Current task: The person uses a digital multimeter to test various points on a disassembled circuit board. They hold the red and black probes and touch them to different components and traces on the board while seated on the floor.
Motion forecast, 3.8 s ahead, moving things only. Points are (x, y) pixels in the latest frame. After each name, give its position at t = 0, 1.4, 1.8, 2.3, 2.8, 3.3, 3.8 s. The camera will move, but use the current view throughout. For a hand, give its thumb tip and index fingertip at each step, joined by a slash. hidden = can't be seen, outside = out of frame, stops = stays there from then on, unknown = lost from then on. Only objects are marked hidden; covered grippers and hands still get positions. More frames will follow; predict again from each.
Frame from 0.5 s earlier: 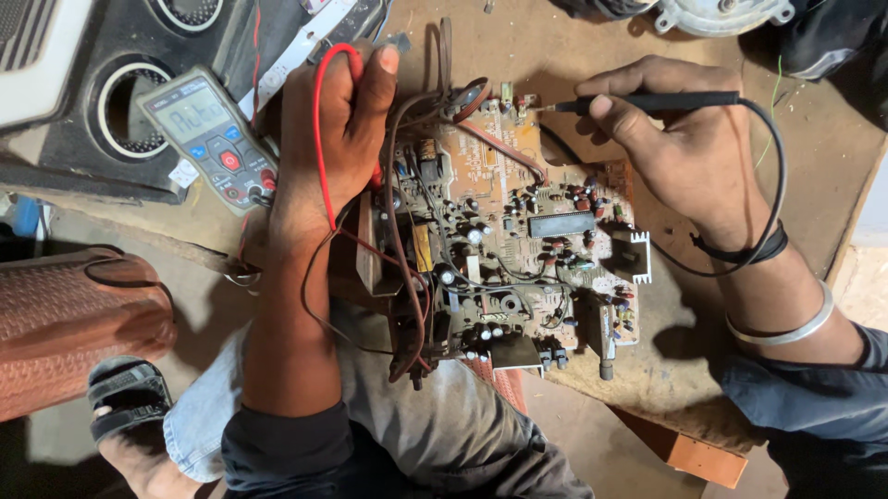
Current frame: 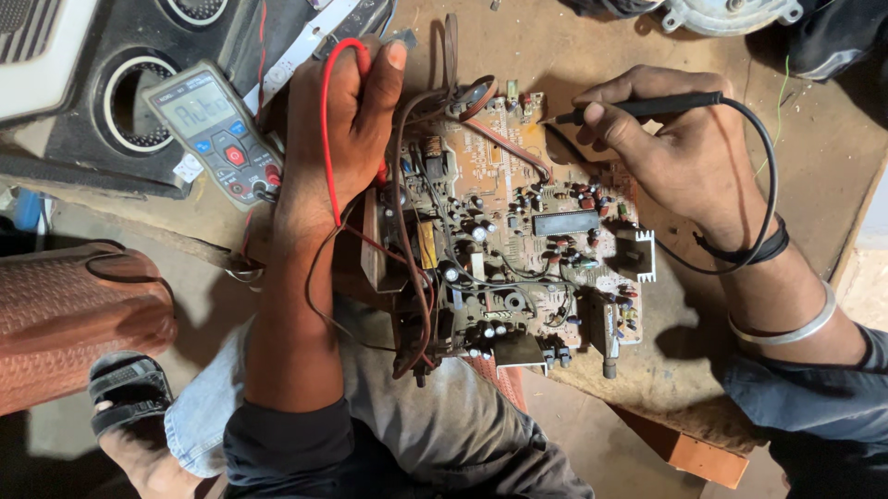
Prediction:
black multimeter probe: (641, 108) (667, 78) (660, 75) (606, 109) (557, 212) (513, 189) (501, 191)
red multimeter probe with lead: (364, 61) (358, 63) (358, 63) (360, 75) (364, 82) stops
left hand: (399, 48)/(363, 97) (392, 51)/(354, 102) (391, 52)/(354, 106) (387, 58)/(362, 91) (387, 73)/(369, 92) (387, 76)/(378, 78) (386, 71)/(377, 78)
right hand: (592, 116)/(589, 103) (619, 76)/(622, 97) (615, 78)/(603, 110) (564, 125)/(570, 127) (557, 210)/(525, 193) (509, 206)/(486, 171) (497, 209)/(470, 171)

